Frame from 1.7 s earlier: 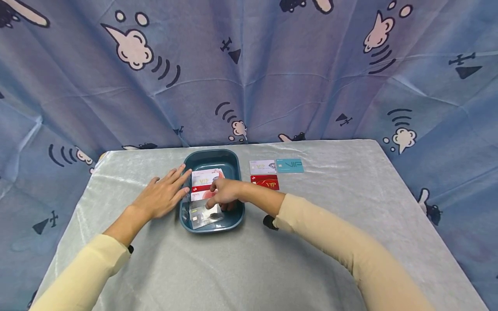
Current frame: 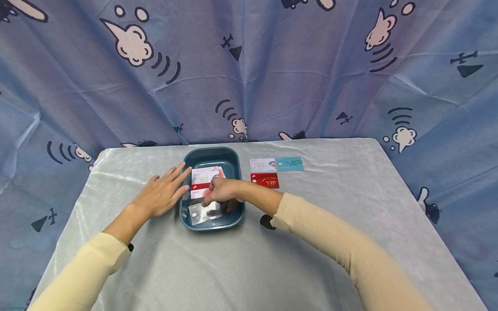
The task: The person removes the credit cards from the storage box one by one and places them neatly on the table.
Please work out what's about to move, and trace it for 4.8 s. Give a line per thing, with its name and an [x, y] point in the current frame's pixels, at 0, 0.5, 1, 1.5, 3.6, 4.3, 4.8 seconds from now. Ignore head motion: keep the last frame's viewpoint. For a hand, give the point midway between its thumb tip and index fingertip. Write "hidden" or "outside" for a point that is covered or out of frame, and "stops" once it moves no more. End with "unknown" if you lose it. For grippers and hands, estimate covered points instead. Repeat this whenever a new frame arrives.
black card with white Vip lettering: [205, 212] [204, 211] [204, 211] [202, 211] [291, 177] [294, 180] [294, 179]
right hand: [215, 199] [215, 197] [215, 197] [217, 200] [308, 169] [312, 173] [312, 172]

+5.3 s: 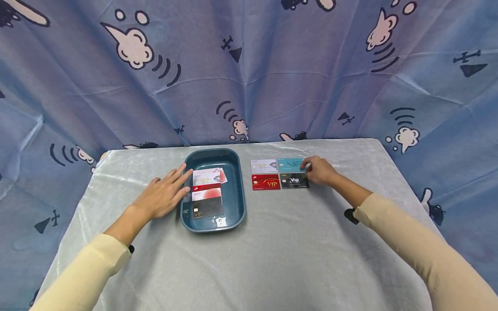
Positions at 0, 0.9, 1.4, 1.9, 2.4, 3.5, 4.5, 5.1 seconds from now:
right hand: [313, 171] [266, 148] [234, 158] [224, 176] [221, 184] [219, 187] stops

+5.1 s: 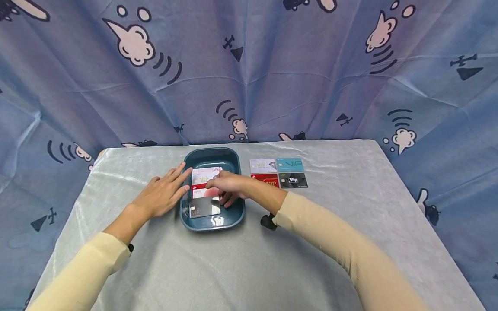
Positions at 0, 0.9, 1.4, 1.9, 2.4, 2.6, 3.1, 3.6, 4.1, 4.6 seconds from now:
black card with gold VIP lettering: [205, 206] [204, 205] [206, 196] [222, 191] [246, 180] [258, 182] [270, 190] [270, 196] stops
right hand: [218, 186] [215, 191] [223, 187] [241, 179] [266, 170] [277, 173] [287, 182] [289, 189] stops

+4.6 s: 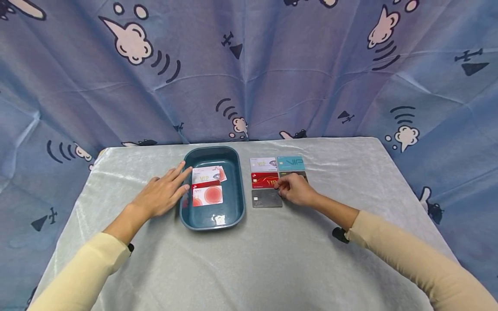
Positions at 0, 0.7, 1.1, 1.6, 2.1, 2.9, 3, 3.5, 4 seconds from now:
right hand: [286, 191] [285, 181] [264, 162] [234, 168] [227, 177] [222, 182] stops

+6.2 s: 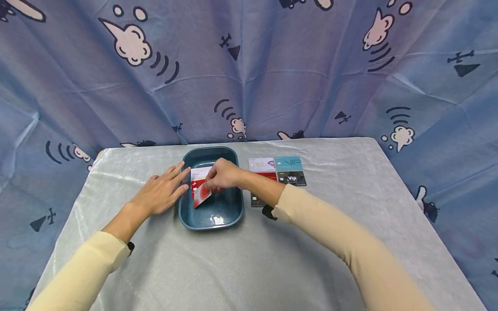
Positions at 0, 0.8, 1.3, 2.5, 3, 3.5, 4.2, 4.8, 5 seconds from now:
white card with pink-red circles: [203, 194] [235, 181] [271, 167] [302, 193] [303, 195] [303, 196] [301, 193] stops
right hand: [214, 186] [252, 174] [283, 160] [316, 185] [317, 191] [315, 192] [306, 182] [257, 161] [243, 159]

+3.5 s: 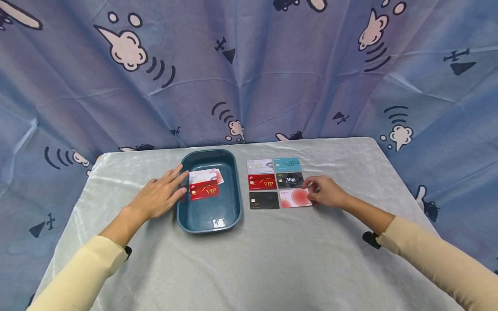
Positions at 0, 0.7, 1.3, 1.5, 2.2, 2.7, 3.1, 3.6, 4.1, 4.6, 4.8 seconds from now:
right hand: [313, 193] [304, 183] [254, 163] [240, 161] [225, 171] [222, 173] [219, 174] [217, 177] [215, 175] stops

